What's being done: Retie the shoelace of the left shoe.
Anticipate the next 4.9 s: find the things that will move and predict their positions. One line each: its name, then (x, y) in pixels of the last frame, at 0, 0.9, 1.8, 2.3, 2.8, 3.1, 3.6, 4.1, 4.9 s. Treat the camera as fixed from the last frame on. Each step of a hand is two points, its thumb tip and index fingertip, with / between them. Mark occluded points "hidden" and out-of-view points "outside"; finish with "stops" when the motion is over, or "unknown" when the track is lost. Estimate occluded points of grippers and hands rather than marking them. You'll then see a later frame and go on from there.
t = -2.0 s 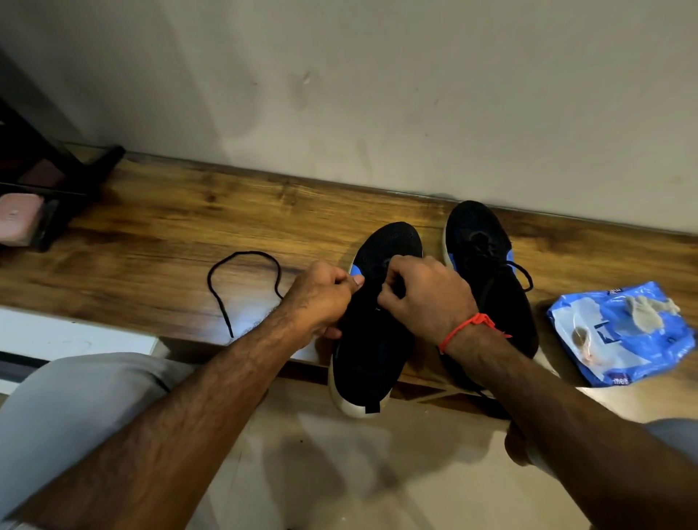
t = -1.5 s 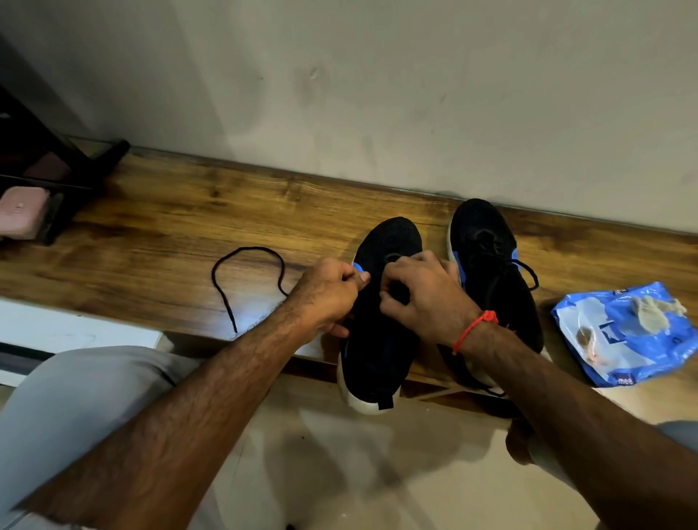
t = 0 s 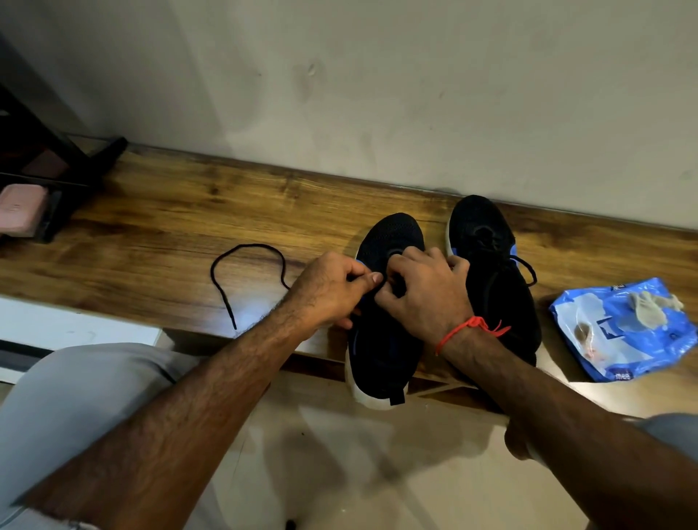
black shoelace: (279, 256) (279, 256) (281, 256) (281, 255) (313, 236) (281, 258) (327, 287) (338, 288) (344, 314)
left hand: (378, 272)/(381, 280) (373, 268)/(377, 273) (372, 277)/(377, 272) (365, 278)/(368, 278) (239, 188)/(257, 180) (370, 273)/(364, 280) (319, 197)/(323, 218) (363, 264)/(338, 268) (362, 248)/(361, 247)
right hand: (381, 284)/(392, 285) (378, 283)/(386, 284) (376, 280)/(386, 284) (378, 280)/(386, 275) (366, 293)/(377, 265) (363, 294)/(376, 257) (367, 297)/(377, 268) (373, 291)/(378, 263) (412, 239)/(405, 226)

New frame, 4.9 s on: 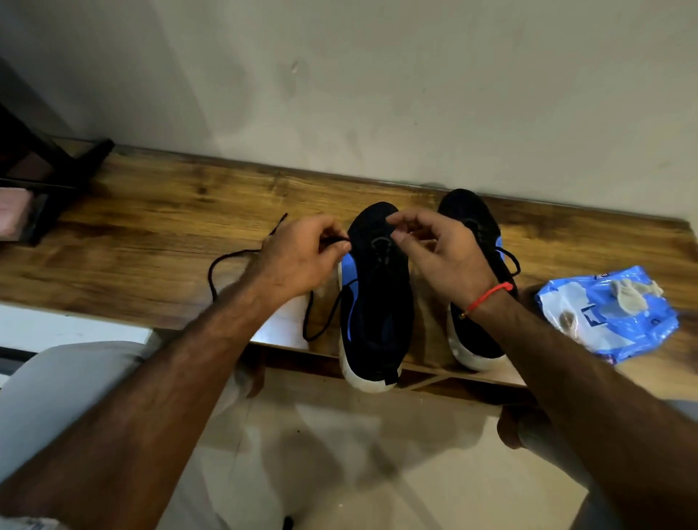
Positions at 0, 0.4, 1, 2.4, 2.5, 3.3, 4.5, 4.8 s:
black shoelace: (333, 308) (331, 308) (332, 311) (352, 282) (353, 281) (352, 280) (299, 271) (297, 273)
left hand: (349, 242)/(347, 241) (341, 209)/(347, 211) (360, 228)/(362, 222) (345, 202)/(342, 191) (337, 193)/(333, 185) (357, 228)/(360, 221) (396, 270)/(387, 272) (397, 267)/(383, 268)
right hand: (398, 233)/(390, 220) (390, 236)/(388, 215) (376, 244)/(371, 239) (388, 231)/(388, 230) (385, 236)/(385, 237) (387, 270)/(402, 264) (404, 275)/(402, 271) (401, 274)/(400, 276)

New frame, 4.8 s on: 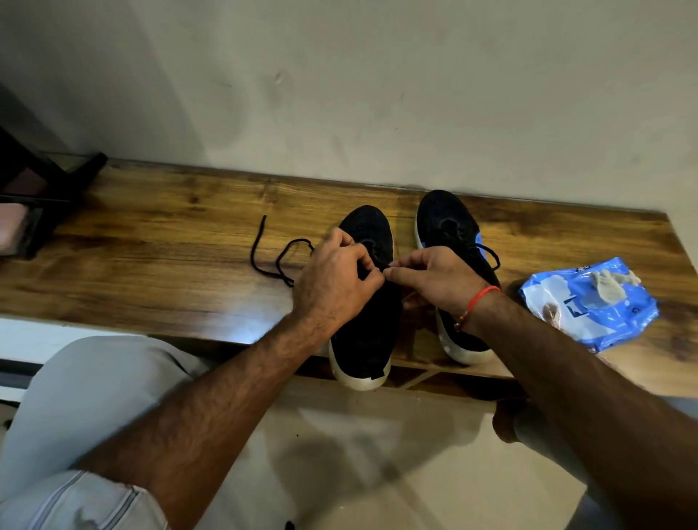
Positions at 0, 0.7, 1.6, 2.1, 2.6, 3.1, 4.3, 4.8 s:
black shoelace: (286, 275) (286, 276) (285, 277) (286, 277) (286, 276) (399, 253) (391, 261) (393, 261)
black and blue sneaker: (365, 299) (364, 298) (364, 296) (363, 298) (357, 296) stops
left hand: (382, 265)/(368, 268) (381, 270)/(369, 267) (377, 260)/(368, 262) (373, 268)/(366, 266) (367, 271)/(364, 262) (370, 280)/(337, 234) (349, 242)/(345, 242) (363, 256)/(334, 228)
right hand: (385, 272)/(385, 274) (383, 271)/(383, 268) (385, 266)/(384, 264) (380, 269)/(383, 266) (386, 263)/(384, 268) (484, 192)/(484, 187) (392, 259)/(382, 237) (392, 261)/(386, 240)

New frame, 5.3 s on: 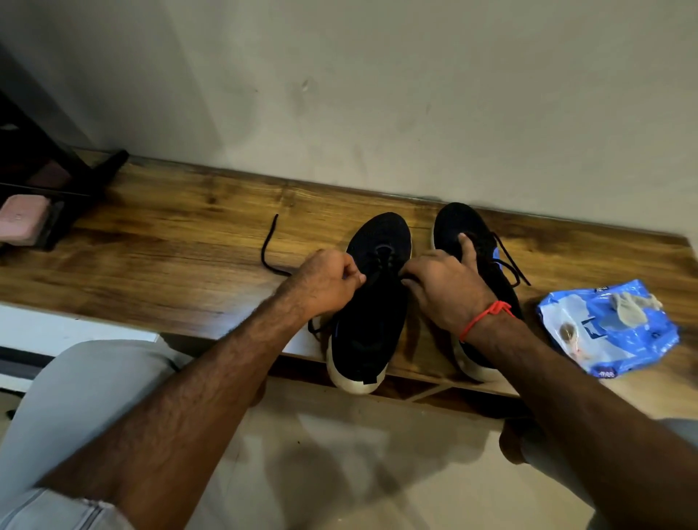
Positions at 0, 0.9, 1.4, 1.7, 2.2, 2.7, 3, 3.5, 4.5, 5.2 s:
black shoelace: (384, 269) (376, 263) (406, 247) (433, 175) (485, 93) (470, 46) (462, 47) (398, 274) (375, 270) (369, 218)
left hand: (361, 271)/(353, 283) (365, 262)/(357, 272) (358, 199)/(372, 205) outside outside outside outside (301, 191)/(317, 180) (339, 257)/(333, 275) (363, 227)/(363, 186)
right hand: (404, 276)/(399, 274) (395, 270)/(391, 263) (405, 191)/(407, 194) outside outside outside outside (430, 173)/(429, 175) (407, 265)/(417, 293) (370, 256)/(365, 238)

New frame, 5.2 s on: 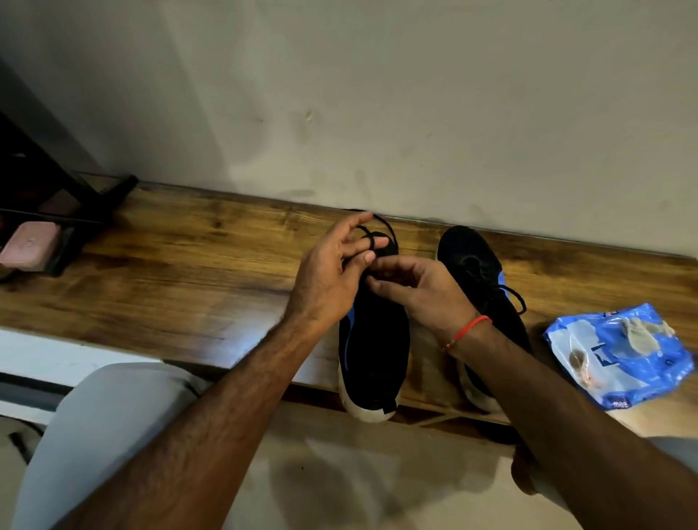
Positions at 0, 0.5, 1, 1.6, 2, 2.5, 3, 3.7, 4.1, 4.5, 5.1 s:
black shoelace: (373, 247) (389, 263) (377, 276) (387, 282) (378, 279) (382, 283) (378, 278) (377, 274) (376, 278) (376, 287) (382, 254)
left hand: (367, 256)/(367, 216) (371, 261)/(368, 247) (382, 293)/(382, 272) (378, 296)/(374, 287) (376, 287)/(383, 270) (375, 293)/(369, 285) (355, 262)/(349, 258) (339, 255)/(314, 263) (361, 267)/(366, 277) (322, 275)/(337, 279) (381, 253)/(380, 250)
right hand: (374, 284)/(369, 266) (387, 279)/(387, 277) (384, 276)/(381, 276) (396, 272)/(394, 274) (379, 284)/(377, 284) (392, 277)/(390, 279) (391, 277)/(388, 277) (396, 278)/(393, 279) (395, 279)/(389, 277) (418, 277)/(420, 278) (386, 274)/(379, 258)

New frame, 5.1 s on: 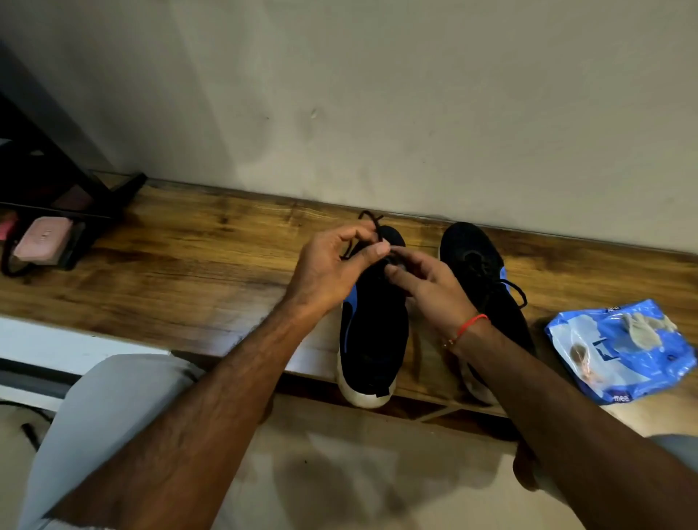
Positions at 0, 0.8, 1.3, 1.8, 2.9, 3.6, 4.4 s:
black shoelace: (384, 247) (388, 265) (385, 262) (383, 261) (397, 269) (402, 265) (402, 249)
left hand: (383, 246)/(382, 243) (389, 290)/(382, 286) (386, 274)/(378, 287) (366, 251)/(372, 261) (392, 239)/(392, 244) (390, 235)/(397, 243) (373, 246)/(378, 239)
right hand: (388, 267)/(381, 252) (389, 267)/(385, 265) (382, 269)/(379, 268) (391, 265)/(388, 273) (403, 281)/(389, 275) (408, 261)/(408, 262) (453, 235)/(451, 234)

